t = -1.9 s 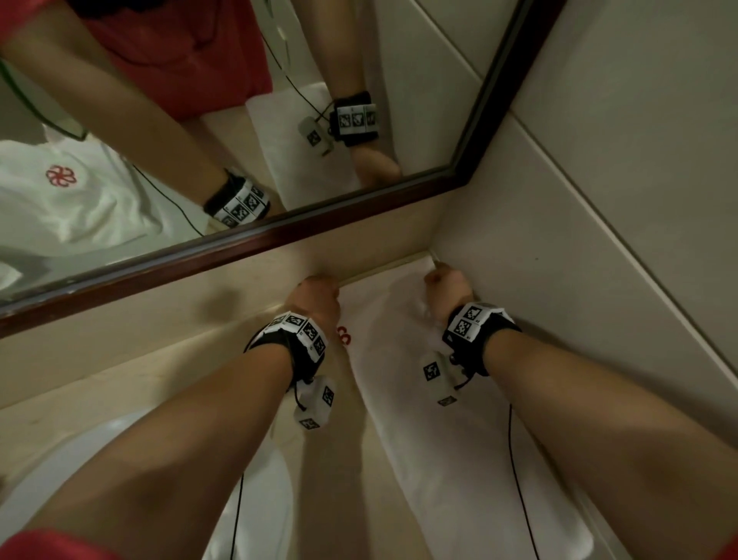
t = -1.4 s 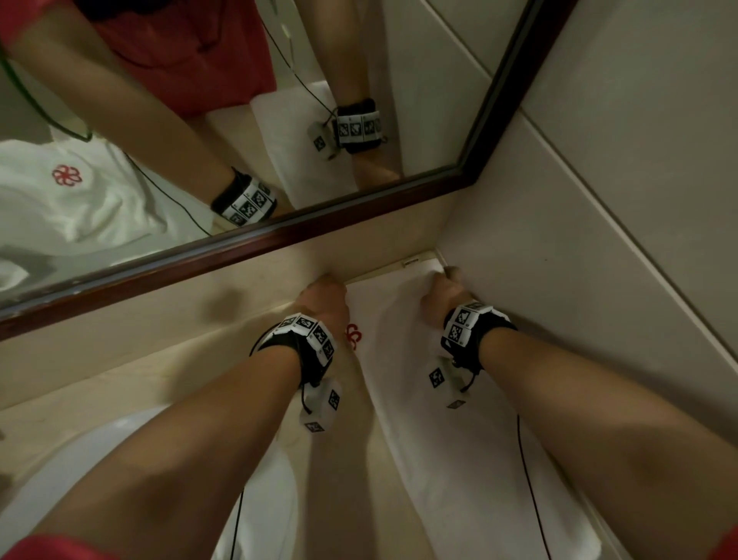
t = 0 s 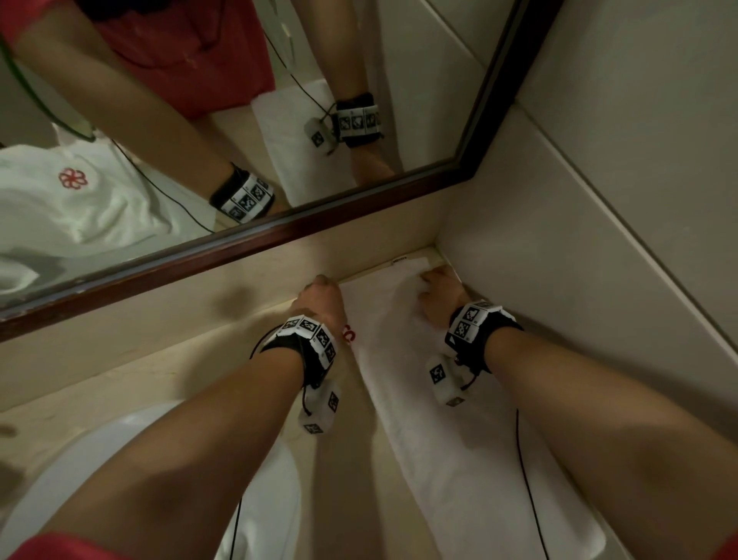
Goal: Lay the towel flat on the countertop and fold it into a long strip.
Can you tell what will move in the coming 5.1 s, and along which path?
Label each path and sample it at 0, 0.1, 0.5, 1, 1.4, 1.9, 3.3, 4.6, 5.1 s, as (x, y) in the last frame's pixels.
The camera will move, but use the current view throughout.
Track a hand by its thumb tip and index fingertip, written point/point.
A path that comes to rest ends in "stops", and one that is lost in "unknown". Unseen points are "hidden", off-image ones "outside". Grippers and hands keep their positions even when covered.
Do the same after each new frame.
folded white towel with red logo: (436, 402) (436, 404) (451, 421) (444, 414) (440, 412) (434, 409) (436, 407) (436, 408) (430, 411)
left hand: (327, 309)/(322, 292) (329, 313)/(321, 293) (383, 300)/(382, 290) (424, 295)/(450, 280) (428, 288)/(428, 276) (421, 285)/(416, 280) (415, 294)/(420, 262) (431, 312)/(434, 281) (374, 306)/(374, 290)
right hand: (423, 292)/(421, 274) (424, 297)/(421, 272) (467, 334)/(464, 316) (505, 391)/(489, 353) (508, 403)/(492, 348) (475, 371)/(460, 336) (473, 359)/(465, 340) (491, 375)/(486, 355) (466, 383)/(455, 356)

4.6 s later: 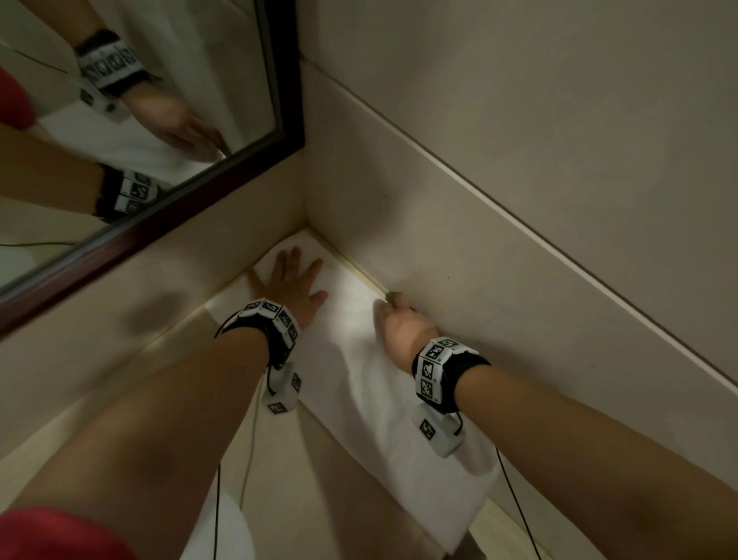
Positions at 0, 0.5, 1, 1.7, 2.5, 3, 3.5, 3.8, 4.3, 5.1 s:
folded white towel with red logo: (357, 376) (350, 375) (349, 378) (348, 375) (349, 377) (341, 386) (327, 400) (332, 399) (340, 396) (334, 388)
left hand: (324, 289)/(318, 258) (261, 303)/(257, 288) (249, 326)/(250, 353) (245, 331)/(236, 341) (291, 383)/(277, 395) (276, 406)/(257, 401) (270, 425)/(239, 426) (269, 420)/(251, 439) (203, 374)/(199, 385) (174, 335)/(175, 342)
right hand: (394, 326)/(386, 309) (373, 341)/(358, 321) (331, 369)/(302, 352) (342, 354)/(310, 334) (381, 320)/(372, 304) (368, 340)/(354, 323) (346, 348)/(356, 330) (355, 342)/(360, 332) (318, 280)/(318, 288) (292, 274)/(284, 252)

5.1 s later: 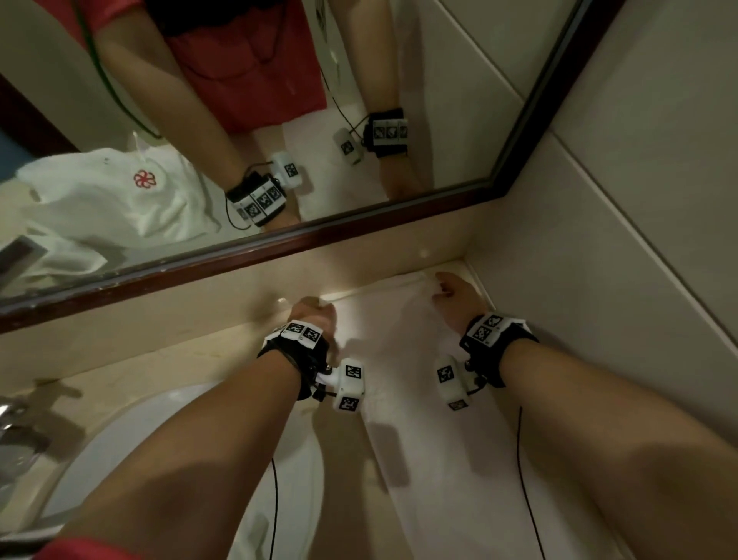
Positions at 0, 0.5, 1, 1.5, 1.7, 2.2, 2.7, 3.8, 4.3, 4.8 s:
folded white towel with red logo: (424, 410) (429, 422) (441, 447) (441, 447) (441, 447) (438, 434) (434, 435) (442, 444) (446, 451) (446, 452)
left hand: (332, 305)/(328, 309) (346, 329)/(339, 355) (412, 410)/(407, 428) outside outside outside outside outside outside outside
right hand: (437, 296)/(436, 274) (473, 346)/(476, 326) (539, 440)/(542, 415) (580, 558)/(573, 528) outside outside outside outside outside outside

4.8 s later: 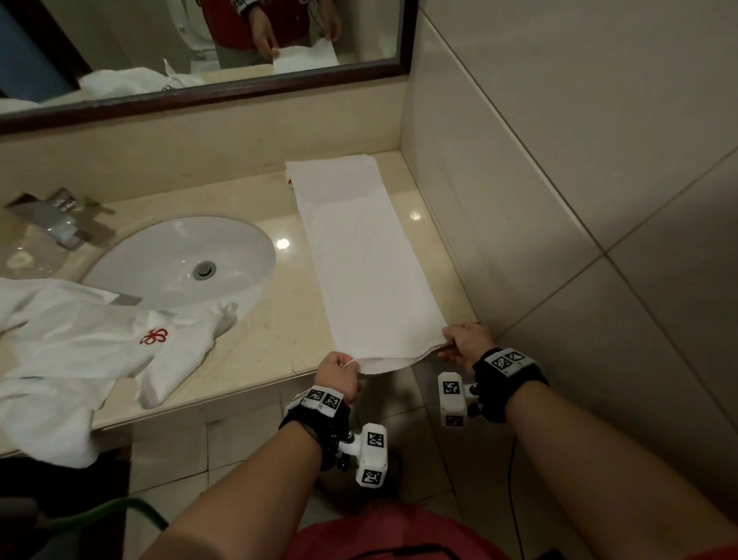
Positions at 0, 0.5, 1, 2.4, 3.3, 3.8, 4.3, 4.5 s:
left hand: (353, 363)/(353, 364) (342, 370)/(348, 363) (344, 380)/(349, 368) (340, 333)/(340, 337) (340, 340)/(340, 341) (348, 344)/(353, 347) (346, 354)/(351, 342) (347, 352)/(352, 342)
right hand: (443, 331)/(446, 332) (448, 334)/(453, 332) (454, 342)/(459, 330) (428, 310)/(431, 312) (430, 315)/(434, 315) (432, 314)/(431, 318) (441, 336)/(423, 320) (438, 330)/(423, 318)

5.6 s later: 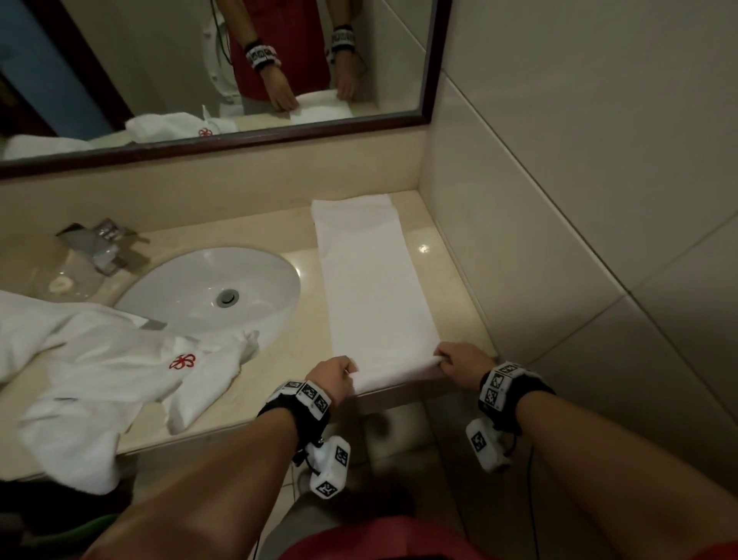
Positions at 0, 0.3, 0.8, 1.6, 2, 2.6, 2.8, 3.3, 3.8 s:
left hand: (344, 377)/(356, 375) (337, 373)/(348, 368) (340, 374)/(351, 373) (364, 394)/(356, 379) (350, 391)/(354, 374) (343, 377)/(347, 368) (340, 371)/(348, 367) (340, 366)/(346, 364) (341, 363)/(352, 364)
right hand: (440, 362)/(436, 361) (435, 354)/(432, 354) (437, 356)/(432, 352) (430, 393)/(435, 372) (439, 381)/(434, 371) (435, 358)/(430, 357) (432, 358)/(422, 355) (428, 353)/(418, 347) (423, 353)/(422, 352)

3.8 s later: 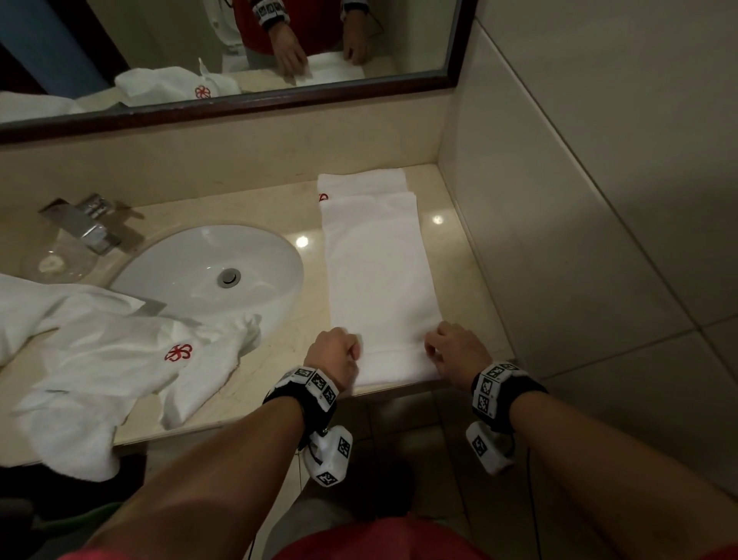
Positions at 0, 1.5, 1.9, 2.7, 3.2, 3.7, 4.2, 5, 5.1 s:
left hand: (344, 362)/(356, 365) (375, 378)/(377, 354) (361, 370)/(369, 353) (351, 352)/(365, 347) (352, 350)/(365, 353) (361, 375)/(371, 339) (368, 378)/(369, 349) (365, 359)/(361, 343) (364, 354)/(360, 341)
right hand: (433, 354)/(432, 352) (419, 385)/(412, 364) (413, 369)/(401, 349) (410, 342)/(402, 336) (414, 365)/(414, 358) (416, 382)/(400, 350) (416, 382)/(407, 357) (414, 352)/(403, 335) (413, 347)/(402, 333)

